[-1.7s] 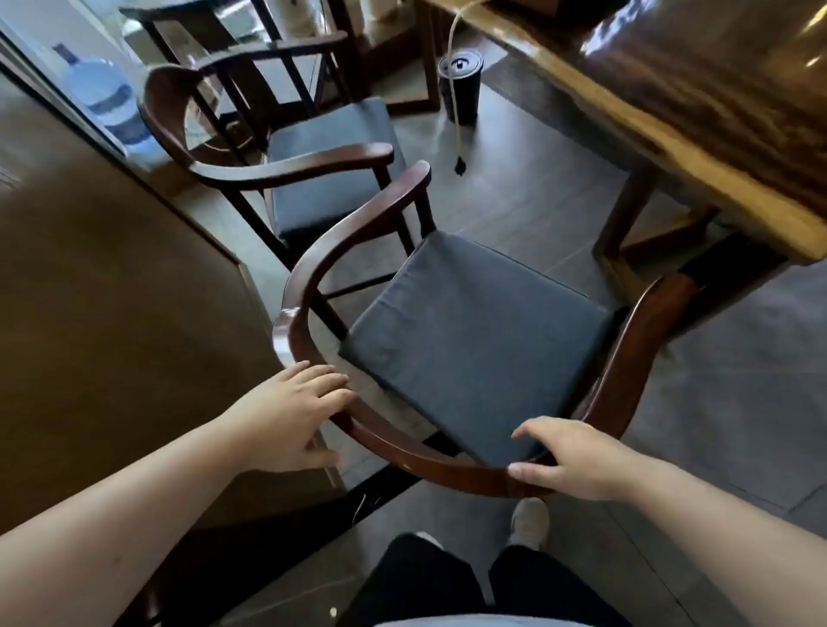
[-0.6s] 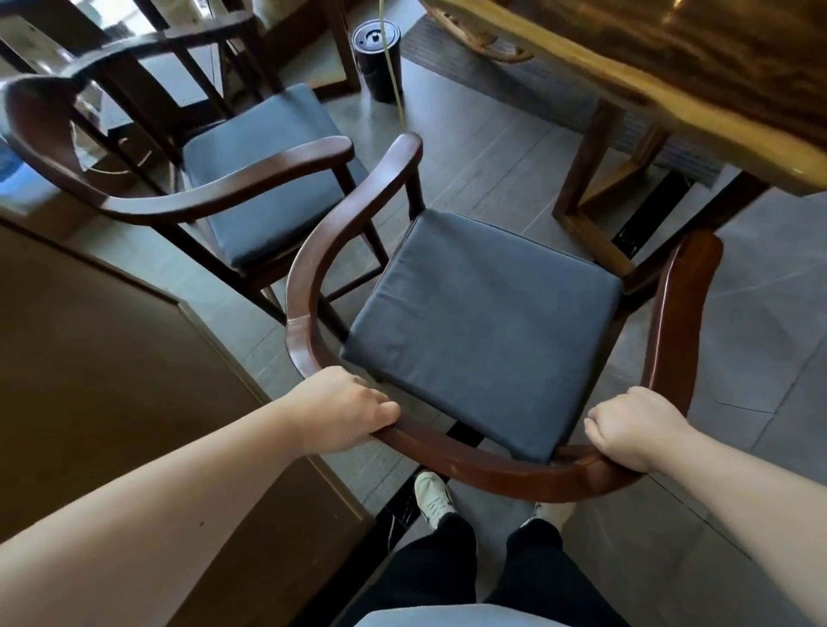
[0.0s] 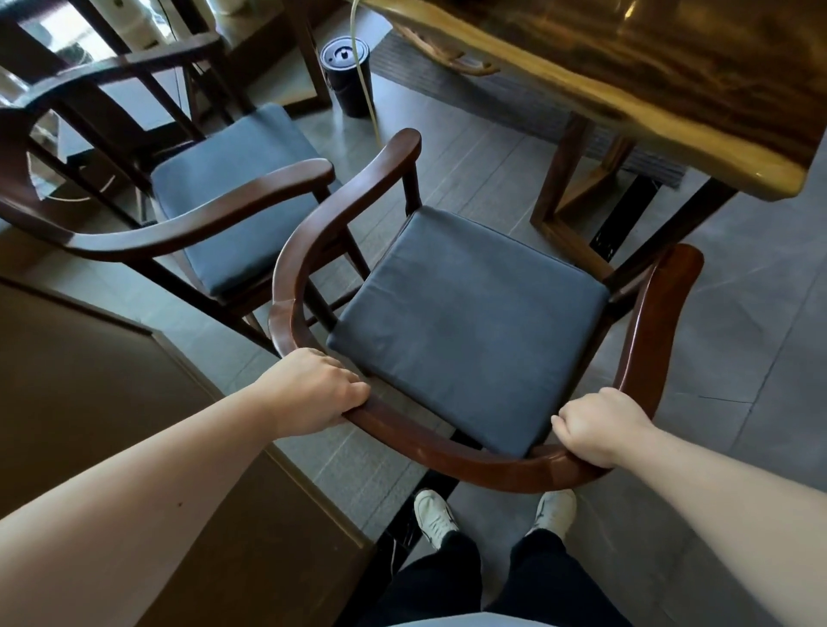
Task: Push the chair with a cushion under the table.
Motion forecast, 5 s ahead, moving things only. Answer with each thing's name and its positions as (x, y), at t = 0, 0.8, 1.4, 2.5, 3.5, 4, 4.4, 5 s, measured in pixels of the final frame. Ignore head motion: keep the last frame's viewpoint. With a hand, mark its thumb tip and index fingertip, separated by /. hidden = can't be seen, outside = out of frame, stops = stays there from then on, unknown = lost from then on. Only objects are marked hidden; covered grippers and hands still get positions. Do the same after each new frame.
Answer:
wooden armchair with blue cushion: (470, 331) (502, 296) (499, 301) (492, 280) (498, 282) (501, 284) (502, 274) (512, 256)
left hand: (357, 415)/(364, 400) (421, 355)/(428, 352) (415, 363)/(422, 353) (377, 285)/(382, 276) (433, 326)/(438, 316) (420, 301)/(433, 297) (398, 268)/(417, 260) (392, 272)/(419, 220)
right hand: (557, 408)/(572, 424) (624, 358)/(628, 368) (609, 365)/(629, 381) (457, 349)/(476, 345) (615, 388)/(610, 374) (629, 379)/(622, 370) (599, 355)/(592, 349) (537, 332)/(531, 298)

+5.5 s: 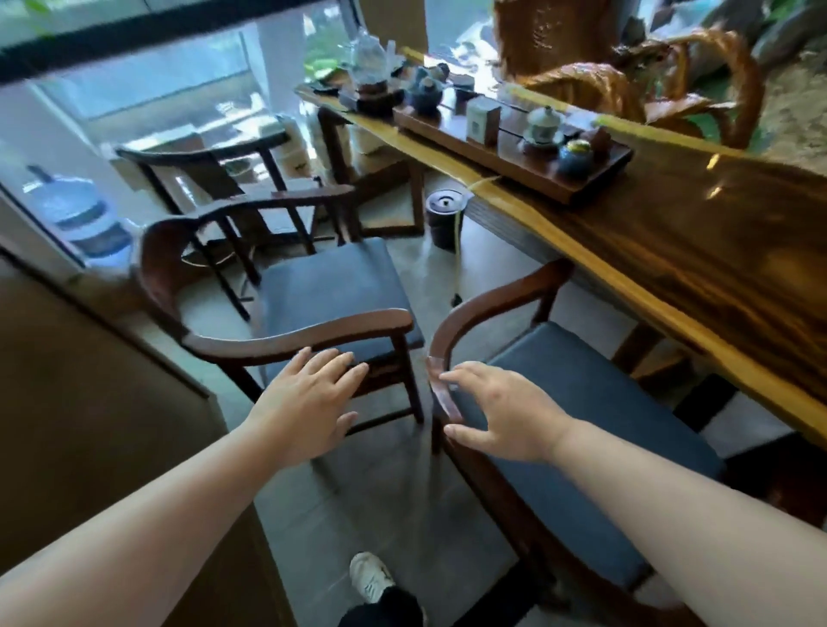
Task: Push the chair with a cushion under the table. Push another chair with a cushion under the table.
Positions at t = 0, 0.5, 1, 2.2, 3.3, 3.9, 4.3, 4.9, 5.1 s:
wooden armchair with blue cushion: (326, 310) (326, 310) (326, 310) (327, 308) (352, 306) (351, 302) (355, 303) (374, 289) (381, 288)
left hand: (348, 424)/(354, 370) (244, 365)/(244, 328) (189, 317)/(191, 288) (142, 300)/(168, 306) (190, 307)/(220, 279) (175, 286)/(206, 275) (190, 280)/(197, 278) (226, 255)/(231, 254) (239, 263)/(240, 256)
right hand: (445, 426)/(443, 373) (351, 347)/(347, 313) (284, 333)/(282, 306) (233, 363)/(243, 346) (265, 337)/(283, 323) (223, 348)/(250, 327) (239, 341)/(252, 333) (278, 329)/(285, 314) (298, 316)/(310, 314)

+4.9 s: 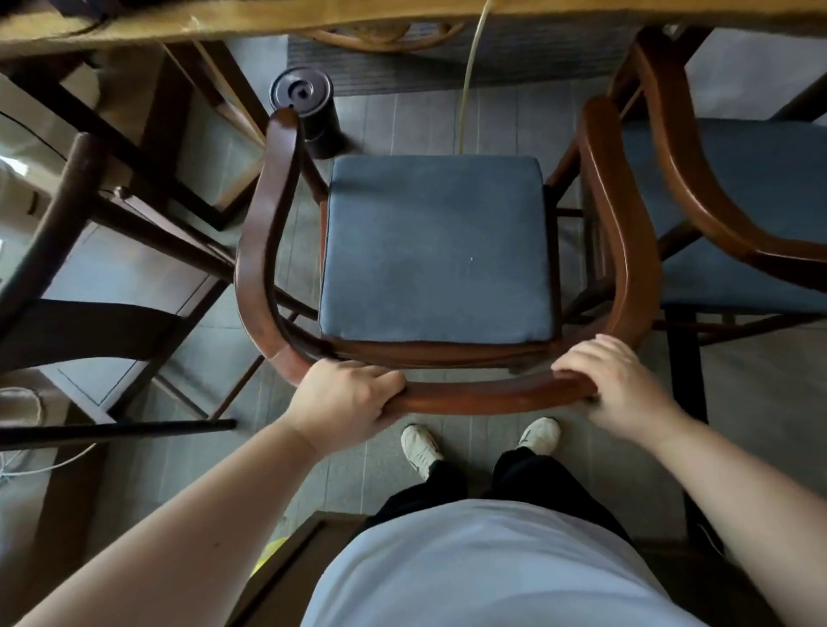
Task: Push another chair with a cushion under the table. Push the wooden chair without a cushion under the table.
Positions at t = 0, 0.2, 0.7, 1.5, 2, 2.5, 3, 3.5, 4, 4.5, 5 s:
wooden armchair with blue cushion: (437, 253) (446, 240) (435, 213) (420, 191) (428, 171) (420, 166) (421, 162) (443, 144) (445, 140) (446, 139) (10, 149)
left hand: (405, 403)/(387, 393) (434, 389)/(413, 380) (375, 348)/(366, 332) (356, 332)/(351, 322) (393, 322)/(384, 294) (374, 308)/(364, 286) (394, 293)/(382, 273) (402, 262)/(388, 251) (402, 280)/(393, 260) (410, 273)/(398, 252) (300, 320)/(251, 277)
right hand: (574, 399)/(556, 375) (591, 361)/(582, 343) (527, 360)/(530, 330) (519, 341)/(516, 320) (558, 302)/(555, 280) (538, 305)/(534, 281) (553, 281)/(546, 262) (555, 271)/(550, 248) (562, 272)/(554, 249) (529, 279)/(511, 235) (375, 267)/(332, 219)

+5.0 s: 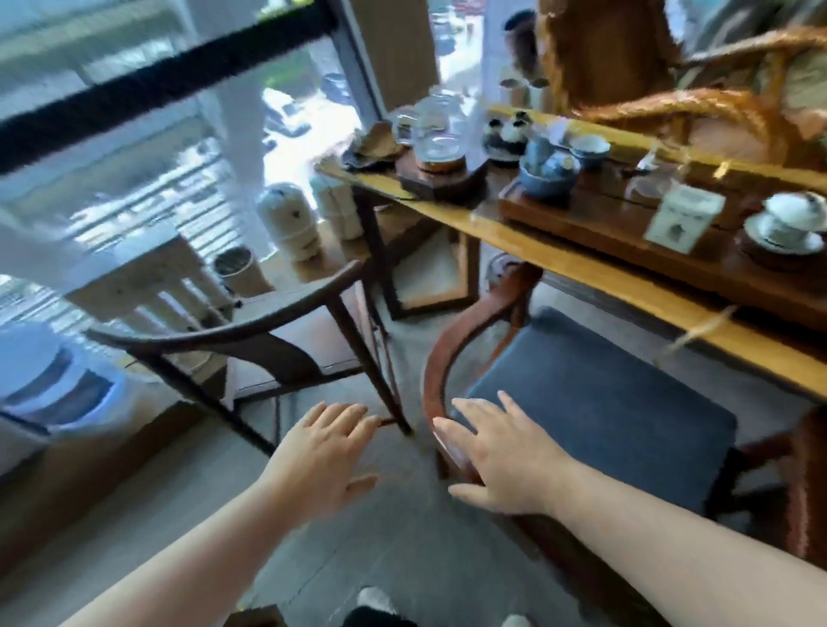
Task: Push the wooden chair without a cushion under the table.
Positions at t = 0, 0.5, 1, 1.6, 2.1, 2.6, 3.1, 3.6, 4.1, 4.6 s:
wooden chair without a cushion: (300, 346) (300, 346) (300, 346) (313, 348) (313, 348) (323, 354) (344, 356) (356, 349) stops
left hand: (376, 489)/(370, 428) (212, 404)/(199, 367) (188, 363)/(181, 328) (207, 362)/(202, 337) (199, 350)/(203, 346) (165, 355)/(177, 351) (162, 340)/(179, 336) (170, 330)/(188, 315) (164, 325)/(190, 313) (176, 310)/(213, 304)
right hand: (455, 496)/(451, 427) (325, 394)/(320, 348) (292, 342)/(283, 300) (295, 322)/(308, 304) (301, 316)/(310, 307) (268, 349)/(280, 341) (241, 371)/(262, 365) (234, 359)/(259, 356) (212, 352)/(238, 346) (218, 354)/(235, 354)

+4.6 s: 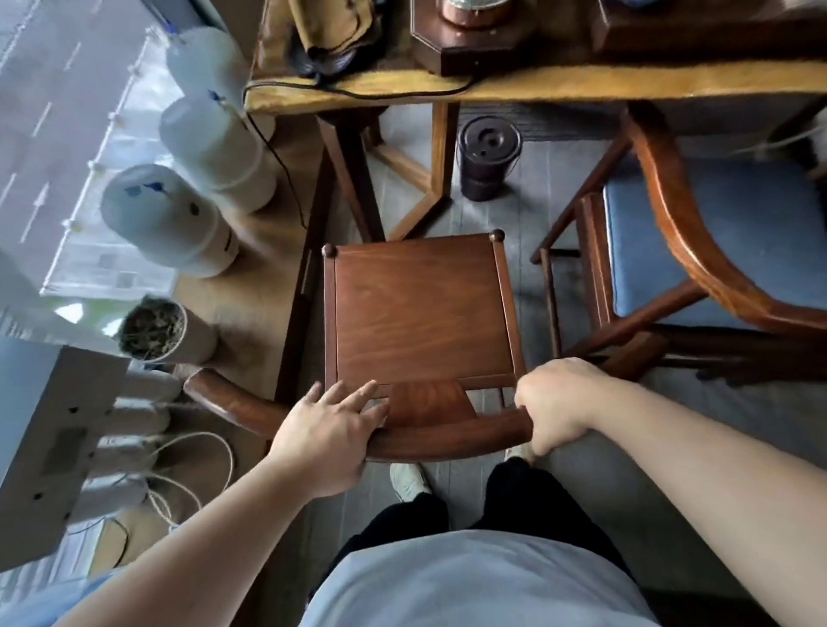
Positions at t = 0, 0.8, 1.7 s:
wooden chair without a cushion: (420, 317) (489, 254) (523, 219)
left hand: (357, 440)/(388, 391) (424, 352)/(431, 348) (453, 302)/(458, 301)
right hand: (538, 445)/(540, 426) (604, 376)/(610, 359) (614, 327)/(618, 306)

